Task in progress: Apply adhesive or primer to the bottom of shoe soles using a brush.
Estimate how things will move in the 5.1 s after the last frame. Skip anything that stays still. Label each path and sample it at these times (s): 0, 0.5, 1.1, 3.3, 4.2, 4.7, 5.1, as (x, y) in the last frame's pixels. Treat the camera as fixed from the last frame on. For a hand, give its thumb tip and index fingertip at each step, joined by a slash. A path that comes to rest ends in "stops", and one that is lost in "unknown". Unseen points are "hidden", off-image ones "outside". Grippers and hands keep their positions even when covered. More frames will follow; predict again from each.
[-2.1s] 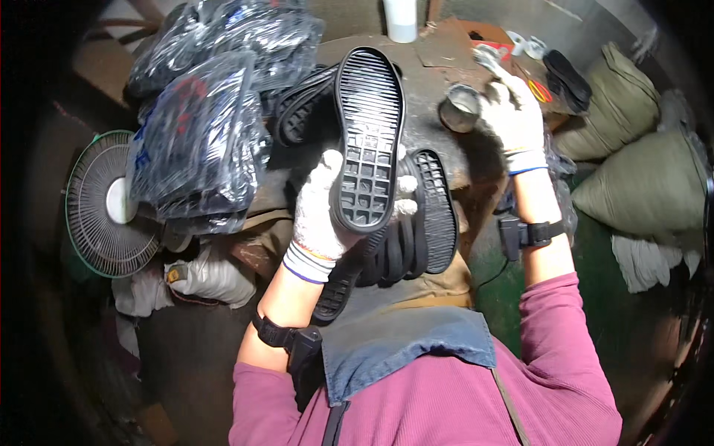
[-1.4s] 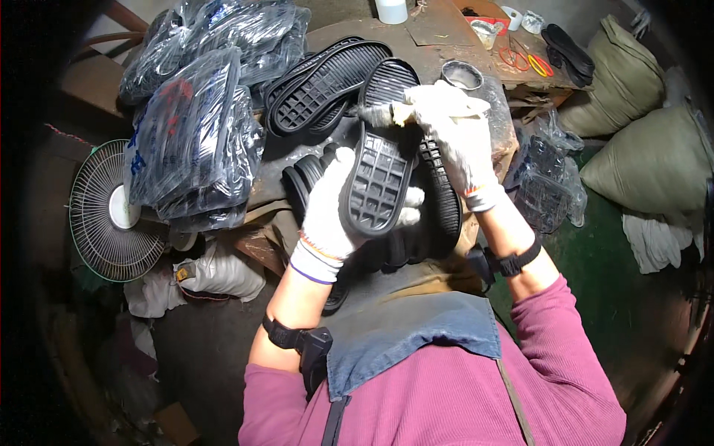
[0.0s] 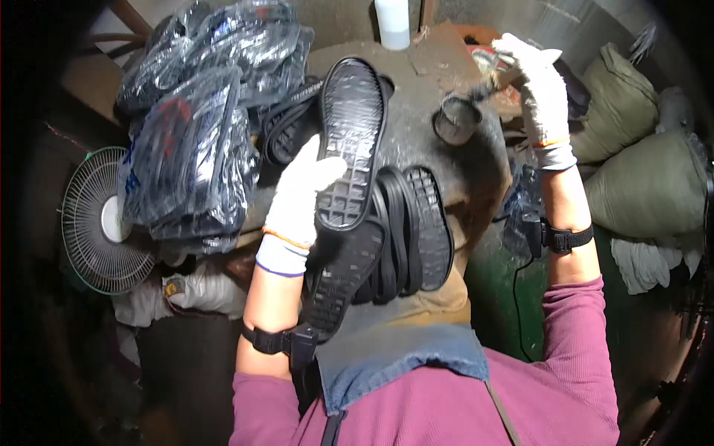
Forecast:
small glue brush: (499, 81) (416, 28) hidden hidden hidden hidden hidden
white plastic bottle: (393, 22) (393, 22) (397, 18) (467, 136) (519, 127) (592, 102) (616, 57)
black rubber shoe sole: (350, 143) (288, 103) (297, 96) (305, 119) stops
left hand: (338, 162)/(345, 133) (316, 130)/(309, 105) (318, 150)/(306, 107) (461, 193)/(456, 159) (486, 168)/(481, 144) (519, 105)/(523, 70) (572, 127)/(570, 86)
right hand: (520, 58)/(506, 44) (431, 3)/(431, 6) outside (522, 114)/(495, 59) (571, 111)/(570, 100) (674, 125)/(683, 110) (668, 100)/(674, 112)

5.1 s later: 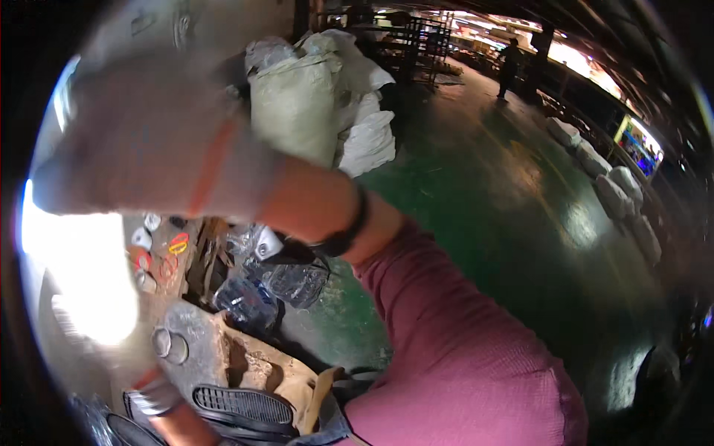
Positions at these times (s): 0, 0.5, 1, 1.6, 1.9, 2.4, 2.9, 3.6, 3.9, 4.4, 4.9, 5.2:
small glue brush: hidden hidden hidden hidden hidden (228, 316) (230, 331) (230, 349) stops
white plastic bottle: (91, 273) (220, 327) (216, 314) (210, 309) (227, 315) (224, 340) (202, 361) (195, 374) (194, 373) stops
left hand: (150, 293)/(127, 280) (223, 346)/(231, 323) (205, 339)/(223, 314) (199, 337)/(217, 312) (234, 333)/(247, 309) (231, 366)/(238, 342) (242, 360)/(240, 368) (230, 374)/(221, 378) (226, 371)/(216, 374) (197, 397)/(208, 384) (187, 409)/(201, 388) (184, 409)/(197, 388)
right hand: (115, 211)/(131, 191) (183, 307)/(195, 283) (188, 301)/(183, 278) (196, 287)/(177, 280) (198, 290)/(174, 299) (211, 321)/(196, 310) (191, 334)/(186, 336) (189, 346)/(187, 349) (190, 346)/(189, 351) (189, 341)/(190, 354) stops

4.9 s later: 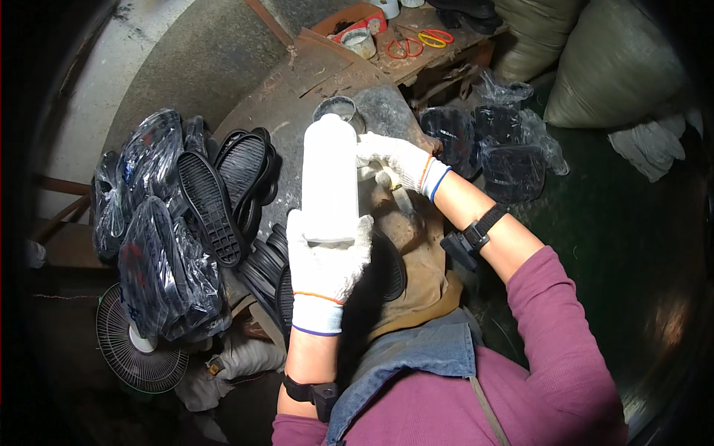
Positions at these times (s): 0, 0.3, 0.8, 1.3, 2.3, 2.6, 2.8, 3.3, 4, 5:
small glue brush: (397, 192) (396, 193) (394, 196) (394, 195) (393, 194) (397, 180) (390, 134) (249, 147) (162, 229) (157, 188)
white plastic bottle: (330, 178) (329, 178) (323, 179) (320, 177) (327, 179) (334, 167) (312, 152) (255, 223) (218, 256) (217, 247)
left hand: (290, 213)/(329, 201) (286, 211)/(325, 199) (276, 209)/(316, 197) (272, 205)/(313, 196) (308, 208)/(332, 195) (348, 214)/(354, 196) (280, 213)/(308, 185) (211, 261)/(228, 224) (204, 279)/(222, 259) (209, 279)/(221, 257)
right hand: (363, 138)/(348, 149) (364, 137)/(347, 151) (360, 147)/(347, 150) (354, 150)/(345, 153) (358, 143)/(349, 147) (364, 134)/(353, 134) (346, 102)/(327, 79) (278, 206)/(186, 176) (187, 247)/(150, 249) (168, 228)/(164, 194)

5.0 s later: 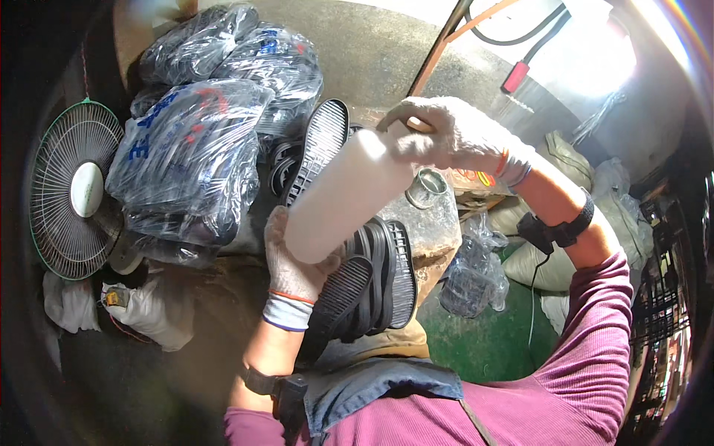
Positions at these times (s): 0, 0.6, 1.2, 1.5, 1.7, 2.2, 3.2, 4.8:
small glue brush: (419, 125) (413, 100) (408, 80) hidden hidden hidden (468, 160) (443, 157)
white plastic bottle: (348, 195) (356, 185) (368, 152) (370, 113) (365, 94) (377, 83) (409, 116) (409, 116)
black rubber shoe sole: (319, 147) (319, 147) (319, 147) (319, 147) (319, 147) (319, 147) (304, 153) (362, 212)
left hand: (283, 210)/(322, 204) (294, 192)/(329, 193) (313, 171)/(354, 177) (299, 133)/(343, 136) (316, 112)/(298, 100) (300, 165)/(297, 145) (284, 175)/(270, 167) (334, 203)/(376, 212)
right hand: (395, 150)/(389, 124) (410, 126)/(399, 110) (396, 106)/(381, 92) (408, 70)/(398, 72) (412, 53)/(409, 55) (393, 52)/(403, 52) (466, 161)/(467, 160) (442, 176)/(437, 162)

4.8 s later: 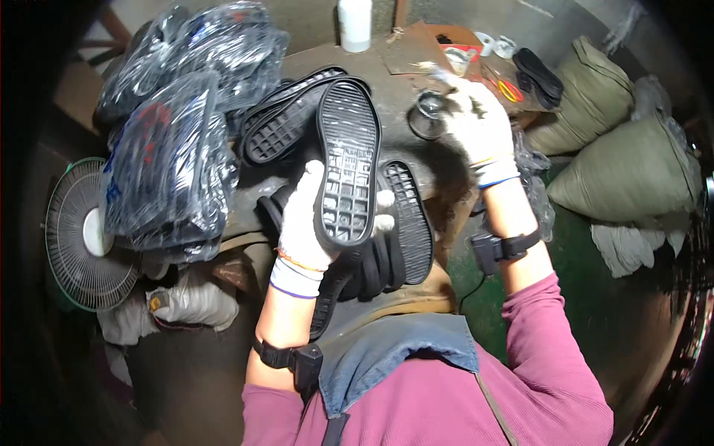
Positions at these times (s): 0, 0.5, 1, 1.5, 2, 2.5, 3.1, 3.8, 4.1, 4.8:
small glue brush: (444, 76) (403, 125) (383, 218) (422, 119) (421, 105) (408, 132) (386, 185) (392, 231) (400, 171) (403, 101)
black rubber shoe sole: (347, 163) (375, 194) (341, 153) (357, 174) (373, 206) (366, 210) (367, 201) (325, 151) (349, 156) (366, 190)
left hand: (306, 162)/(361, 160) (333, 179)/(389, 184) (300, 152)/(340, 150) (324, 173)/(353, 167) (330, 199)/(378, 204) (328, 200)/(381, 203) (332, 201)/(379, 195) (284, 168)/(334, 162) (315, 196)/(331, 174) (327, 197)/(376, 201)
right hand: (448, 99)/(440, 83) (411, 126)/(407, 112) (391, 214)/(385, 200) (427, 116)/(426, 104) (416, 112)/(413, 98) (410, 139)/(411, 127) (394, 200)/(391, 184) (405, 243)/(394, 221) (388, 179)/(390, 159) (400, 105)/(398, 92)

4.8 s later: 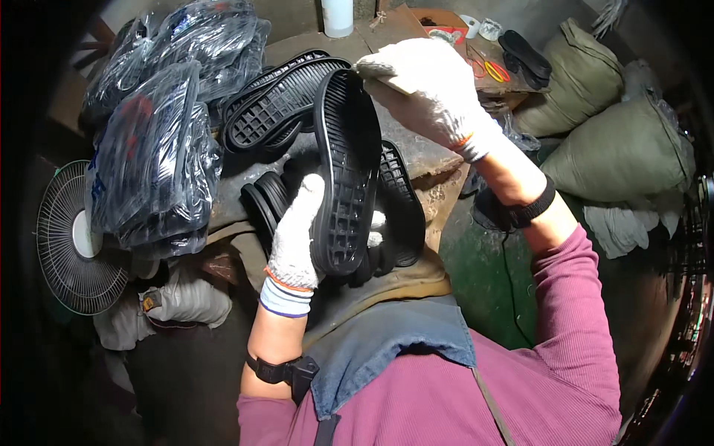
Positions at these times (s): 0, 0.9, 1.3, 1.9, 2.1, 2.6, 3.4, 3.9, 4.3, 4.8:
small glue brush: (374, 76) (348, 139) (328, 214) (325, 210) (390, 160) (373, 104) (451, 75) (426, 85) (477, 80) (387, 82)
black rubber shoe sole: (346, 173) (335, 186) (321, 150) (294, 150) (280, 190) (249, 342) (283, 105) stops
black rubber shoe sole: (310, 278) (310, 278) (310, 278) (310, 278) (310, 278) (310, 278) (315, 262) (301, 231) (314, 160) (343, 181)
left hand: (303, 179)/(354, 180) (297, 184)/(350, 176) (279, 173)/(328, 155) (259, 186)/(280, 158) (324, 199)/(327, 179) (238, 369)/(267, 351) (292, 287)/(280, 277) (277, 278)/(269, 229) (268, 187)/(344, 156) (294, 183)/(347, 174)
right hand: (371, 80)/(368, 67) (362, 144)/(355, 129) (345, 227)/(335, 211) (328, 214)/(321, 193) (372, 164)/(364, 149) (408, 106)/(382, 79) (465, 74)/(461, 63) (432, 82)/(429, 78) (486, 80)/(478, 74) (415, 88)/(402, 73)

